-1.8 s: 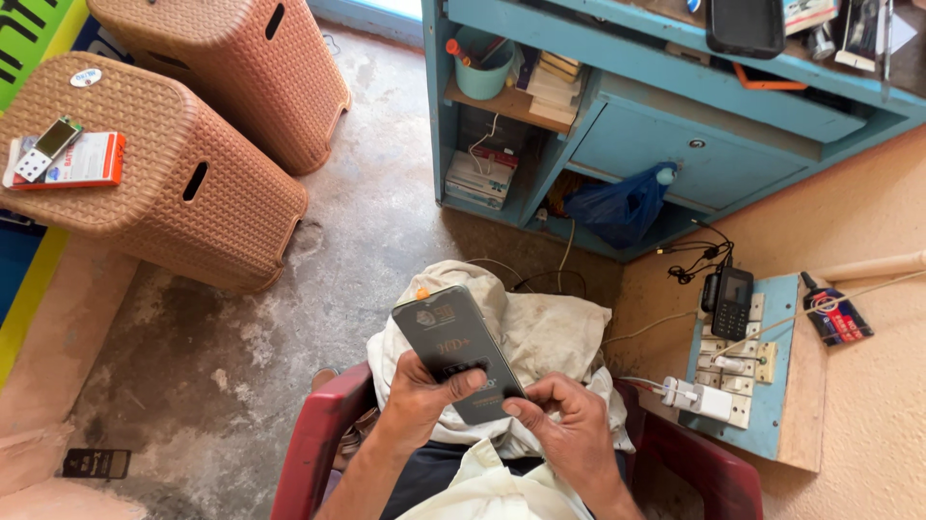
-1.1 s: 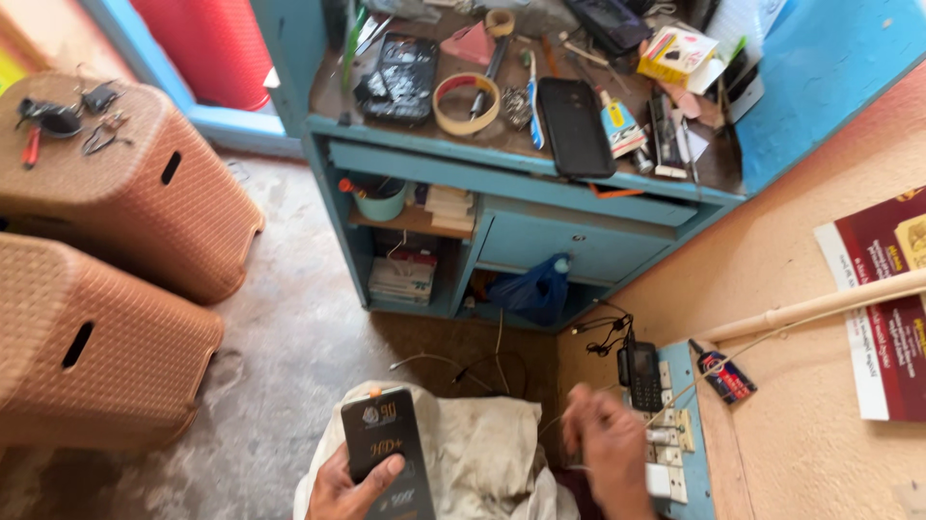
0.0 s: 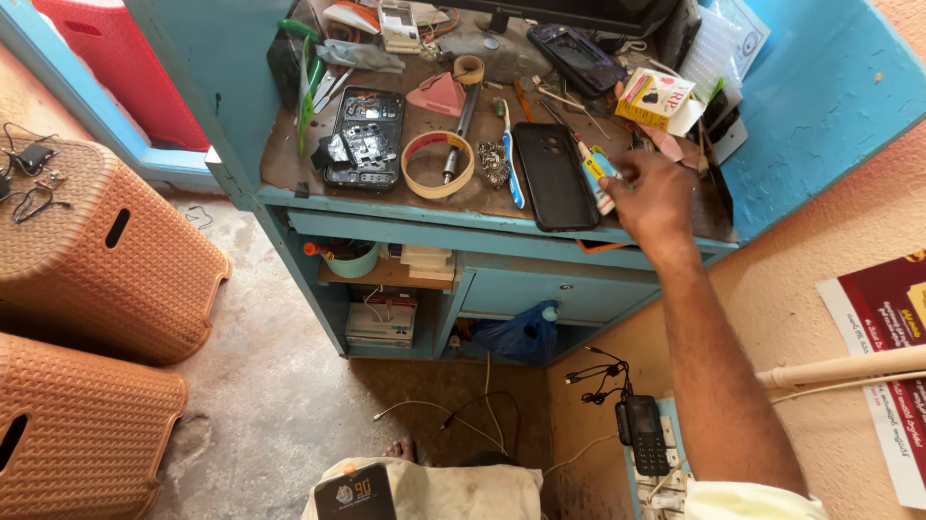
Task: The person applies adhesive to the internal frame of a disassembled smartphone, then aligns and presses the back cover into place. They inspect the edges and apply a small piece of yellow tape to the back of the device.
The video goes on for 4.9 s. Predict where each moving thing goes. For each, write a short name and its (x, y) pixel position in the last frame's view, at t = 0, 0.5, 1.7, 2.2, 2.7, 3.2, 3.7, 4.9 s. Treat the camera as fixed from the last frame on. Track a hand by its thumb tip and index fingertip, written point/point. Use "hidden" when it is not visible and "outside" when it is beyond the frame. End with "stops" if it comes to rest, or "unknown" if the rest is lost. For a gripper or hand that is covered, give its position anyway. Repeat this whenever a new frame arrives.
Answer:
smartphone with printed black screen protector: (359, 502) (352, 501) outside outside outside outside outside outside
blue and yellow glue tube: (599, 173) (561, 171) stops
yellow rubber band: hidden hidden (532, 341) outside outside outside outside outside
right hand: (603, 181)/(617, 159) (610, 147)/(616, 143) (540, 354)/(537, 357) outside outside outside outside outside

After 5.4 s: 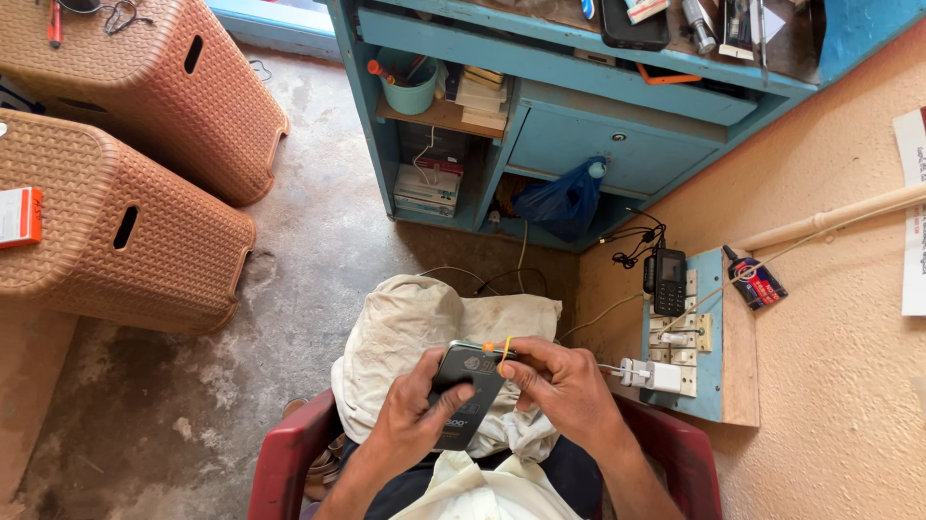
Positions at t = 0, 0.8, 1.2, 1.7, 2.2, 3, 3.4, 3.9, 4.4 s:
smartphone with printed black screen protector: (466, 394) (474, 391) (472, 369) (421, 339) (455, 393) (433, 321) (436, 323) (435, 325) (478, 288)
yellow rubber band: (506, 350) (502, 387) (497, 366) (437, 333) (450, 385) (424, 313) (427, 316) (427, 317) (474, 253)
left hand: (471, 389)/(460, 355) (480, 385)/(473, 373) (472, 351)/(464, 341) (408, 320)/(403, 300) (437, 399)/(437, 357) (428, 336)/(425, 327) (432, 331)/(429, 320) (428, 335)/(422, 322) (466, 307)/(470, 285)
right hand: (501, 368)/(497, 349) (477, 415)/(480, 394) (483, 397)/(468, 416) (515, 364)/(497, 346) (485, 400)/(500, 394) outside outside outside (586, 185)/(581, 196)

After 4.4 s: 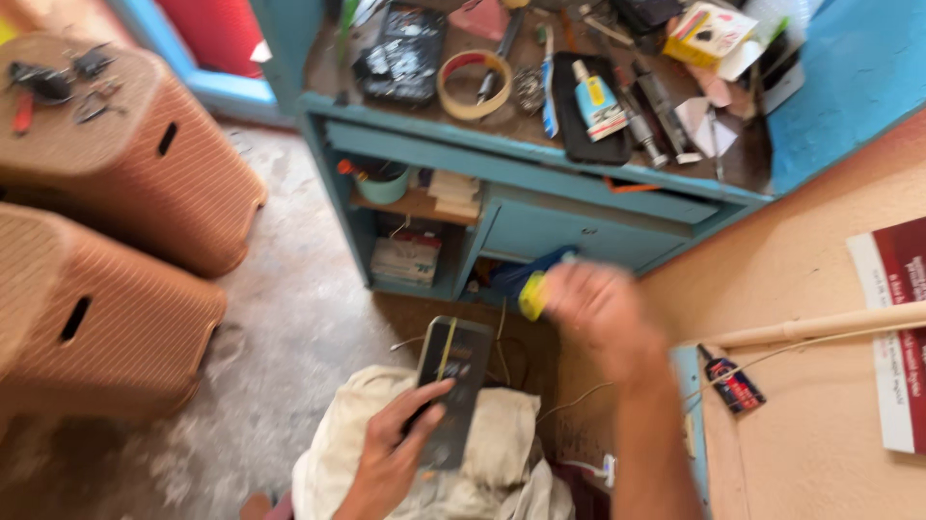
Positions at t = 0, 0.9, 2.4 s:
smartphone with printed black screen protector: (450, 390) (441, 431) (436, 430)
yellow rubber band: (446, 351) (436, 393) (425, 399)
yellow rubber band: (532, 296) (451, 449) (452, 451)
left hand: (437, 412)/(442, 386) (446, 455)/(447, 438) (436, 461)/(435, 459)
right hand: (555, 290)/(551, 298) (462, 460)/(456, 453) (464, 449)/(454, 453)

